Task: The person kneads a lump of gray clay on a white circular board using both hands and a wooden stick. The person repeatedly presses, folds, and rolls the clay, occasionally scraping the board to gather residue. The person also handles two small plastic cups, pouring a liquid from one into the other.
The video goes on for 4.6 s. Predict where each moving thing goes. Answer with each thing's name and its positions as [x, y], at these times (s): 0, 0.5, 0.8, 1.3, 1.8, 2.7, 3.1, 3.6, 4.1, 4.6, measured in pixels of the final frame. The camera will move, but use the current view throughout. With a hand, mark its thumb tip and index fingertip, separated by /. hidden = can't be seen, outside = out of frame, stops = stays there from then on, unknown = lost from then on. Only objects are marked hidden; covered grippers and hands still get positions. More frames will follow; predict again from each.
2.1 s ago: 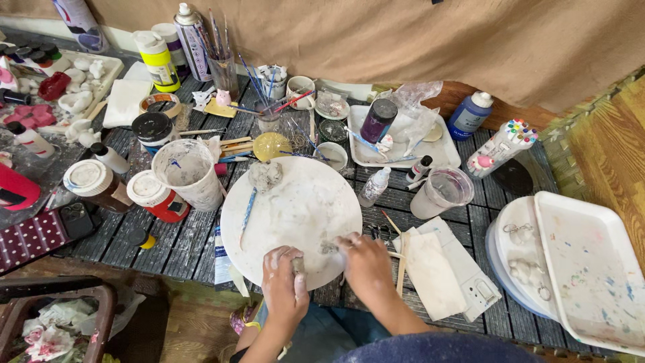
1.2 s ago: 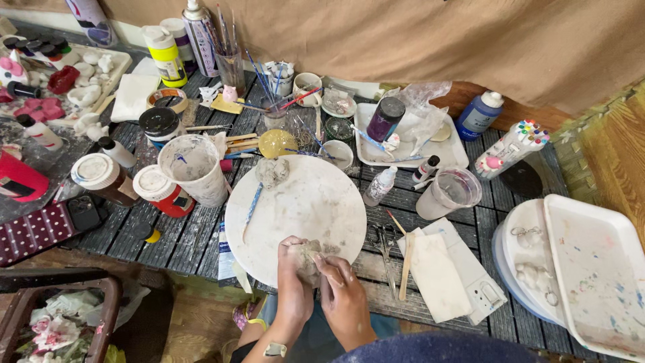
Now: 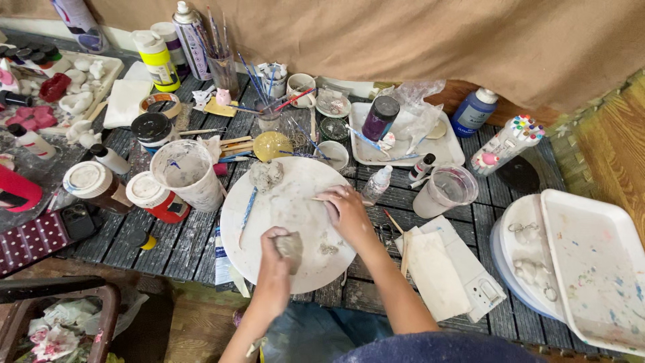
large gray clay lump: [289, 249] [311, 249] [305, 255] hidden hidden [297, 244] [314, 251] [323, 253] [310, 245] [337, 241]
wooden sculpting stick: [319, 199] [327, 217] [325, 229] [324, 225] [325, 221] [311, 205] stops
left hand: [289, 256]/[285, 231] [335, 262]/[318, 235] [314, 242]/[307, 245] [308, 234]/[297, 214] [318, 237]/[299, 203] [256, 269]/[255, 254] [310, 261]/[303, 238] [317, 264]/[310, 248] [303, 256]/[301, 240] [272, 261]/[269, 243]
right hand: [324, 203]/[317, 196] [329, 221]/[329, 211] [326, 235]/[325, 224] [327, 233]/[327, 224] [327, 227]/[328, 217] [295, 254]/[289, 231] [323, 250]/[310, 236] [322, 247]/[319, 236] [306, 254]/[314, 218] [333, 224]/[327, 239]

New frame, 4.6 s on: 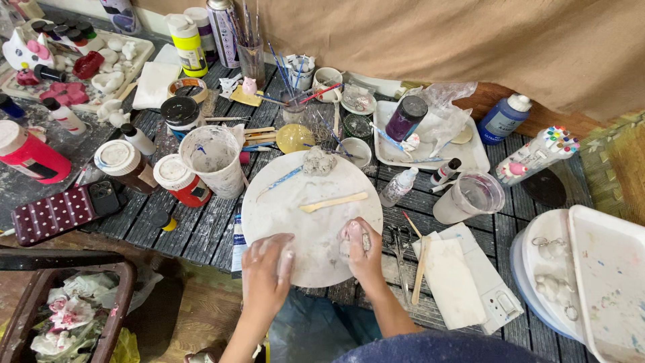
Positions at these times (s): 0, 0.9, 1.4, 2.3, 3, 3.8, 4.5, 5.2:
large gray clay lump: [356, 239] [327, 252] [386, 233] [330, 253] [301, 241] [386, 218] [343, 249] [392, 234]
left hand: [291, 253]/[289, 235] [295, 256]/[291, 234] [311, 265]/[304, 239] [324, 265]/[337, 223] [284, 227]/[301, 230] [307, 259]/[304, 233] [300, 256]/[297, 232] [309, 271]/[307, 244]
right hand: [353, 222]/[345, 236] [315, 247]/[321, 246] [416, 211]/[398, 224] [360, 230]/[327, 206] [346, 250]/[348, 218] [376, 204]/[374, 206] [329, 266]/[333, 260] [425, 235]/[411, 227]

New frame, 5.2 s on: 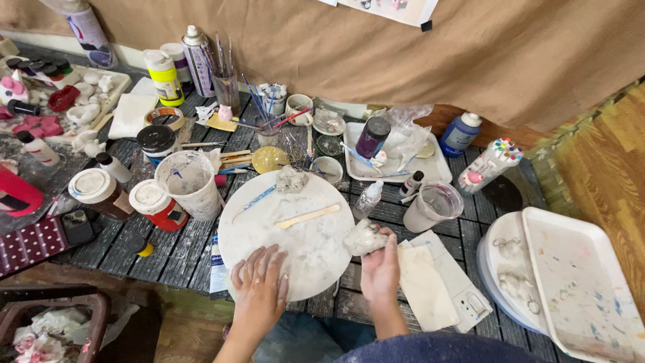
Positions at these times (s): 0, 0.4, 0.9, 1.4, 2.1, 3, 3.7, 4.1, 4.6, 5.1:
large gray clay lump: [364, 238] [334, 256] [345, 245] [354, 235] [323, 199] [290, 205] [339, 212] [306, 271] [299, 292] [283, 293]
wooden sculpting stick: [307, 216] [307, 216] [307, 216] [308, 212] [257, 210] [220, 218] [265, 231] [266, 234] [257, 245] [251, 244]
left hand: [285, 279]/[281, 252] [336, 270]/[328, 239] [332, 273]/[333, 267] [297, 225]/[295, 207] [246, 223]/[242, 217] [213, 243]/[223, 238] [249, 254]/[250, 248] [256, 259]/[257, 254] [251, 272]/[256, 266] [247, 271]/[253, 265]
right hand: [393, 236]/[380, 230] [358, 242]/[334, 243] [329, 246]/[320, 261] [376, 227]/[370, 225] [312, 201]/[320, 196] [281, 210]/[288, 202] [327, 214]/[338, 214] [302, 269]/[306, 258] [290, 305]/[291, 280] [274, 290]/[280, 278]

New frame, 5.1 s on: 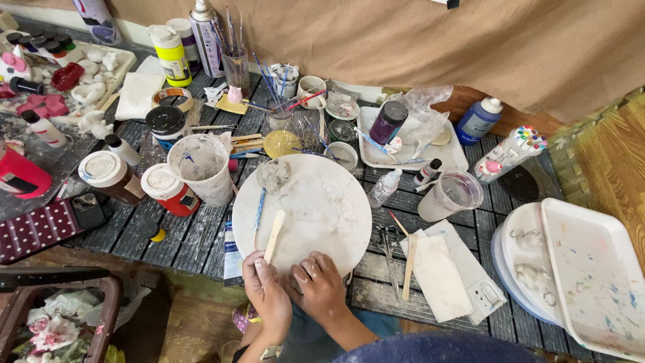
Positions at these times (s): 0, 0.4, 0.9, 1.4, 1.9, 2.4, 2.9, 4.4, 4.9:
white circular board: [302, 220] [300, 223] [303, 222] [299, 226] [299, 239] stops
large gray clay lump: [296, 285] [295, 290] [367, 250] [363, 248] [358, 234] [333, 252] [312, 249] [352, 253] [333, 274]
wooden sculpting stick: [273, 238] [275, 236] [309, 215] [319, 235] stops
left hand: [260, 261]/[266, 256] [264, 257]/[272, 255] [291, 223]/[287, 215] [321, 289]/[330, 268] [321, 319]/[320, 274] [344, 258]/[336, 237] [316, 247]/[311, 238] [372, 295]/[362, 254] [347, 268]/[344, 260]
right hand: [287, 282]/[294, 270] [286, 282]/[294, 276] [392, 218]/[382, 236] [391, 210]/[376, 233] [380, 206]/[369, 220] [354, 228]/[320, 225] [328, 240]/[325, 223] [409, 245]/[357, 218] [400, 263]/[350, 224]

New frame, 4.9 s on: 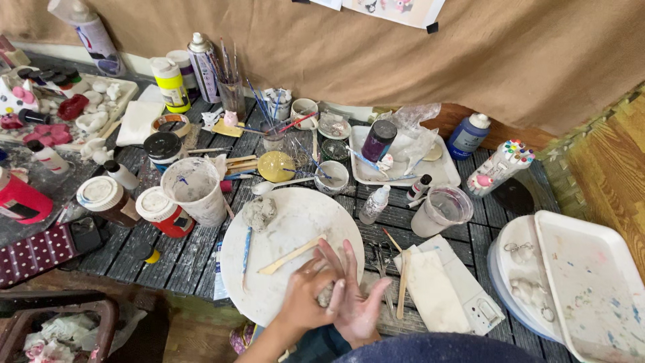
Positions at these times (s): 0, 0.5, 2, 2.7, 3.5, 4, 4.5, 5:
large gray clay lump: [328, 292] [368, 271] [339, 285] [333, 302] [339, 271] [341, 305] [333, 281] [285, 229]
left hand: [341, 286]/[338, 278] [320, 277]/[316, 224] [341, 290]/[334, 260] [331, 289]/[334, 292] [348, 338]/[344, 296] [366, 312]/[349, 288] [334, 282]/[327, 285] [290, 216]/[281, 202]
right hand: [393, 280]/[343, 242] [393, 248]/[366, 244] [351, 280]/[347, 265] [341, 273]/[342, 289] [355, 270]/[342, 247] [359, 280]/[337, 283] [356, 285]/[335, 259] [317, 312]/[314, 307]

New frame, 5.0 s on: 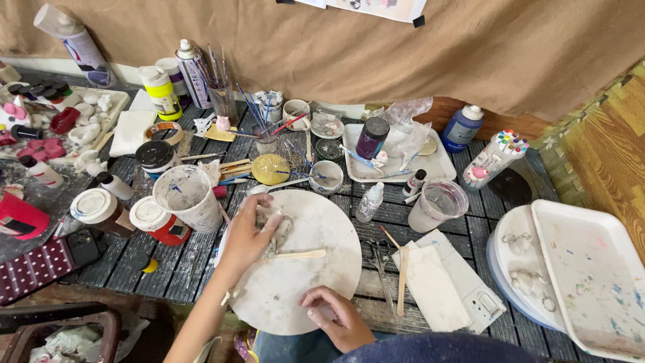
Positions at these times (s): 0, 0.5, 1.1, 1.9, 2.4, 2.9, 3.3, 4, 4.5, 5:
large gray clay lump: [274, 230] [291, 228] [281, 229] [286, 226] stops
small white cup: [326, 177] [326, 177] [325, 174] [324, 170] [328, 167] [311, 210] [309, 272] [358, 269] [384, 262] [379, 246]
tall clay-stained plastic cup: [188, 199] [188, 199] [188, 199] [188, 199] [188, 199] [188, 199] [188, 199] [191, 200] [315, 300] [328, 273]
thin blue brushes: [312, 174] [312, 174] [332, 157] [358, 134] [490, 175] hidden hidden hidden [448, 184] [448, 184]
left hand: [278, 216]/[269, 203] [299, 204]/[289, 199] [287, 218]/[282, 205] [317, 192]/[313, 149] [330, 187]/[324, 154] [309, 247]/[314, 179] [303, 309]/[309, 233] [215, 209]/[158, 182] [321, 335]/[304, 254] [333, 300]/[311, 238]
right hand: [311, 311]/[308, 306] [311, 306]/[308, 304] [289, 174]/[298, 139] [357, 139]/[357, 136] [480, 180]/[478, 177] [453, 186]/[473, 165] [341, 261]/[317, 248] [385, 265]/[367, 257] [413, 250]/[389, 241] [403, 229]/[383, 213]

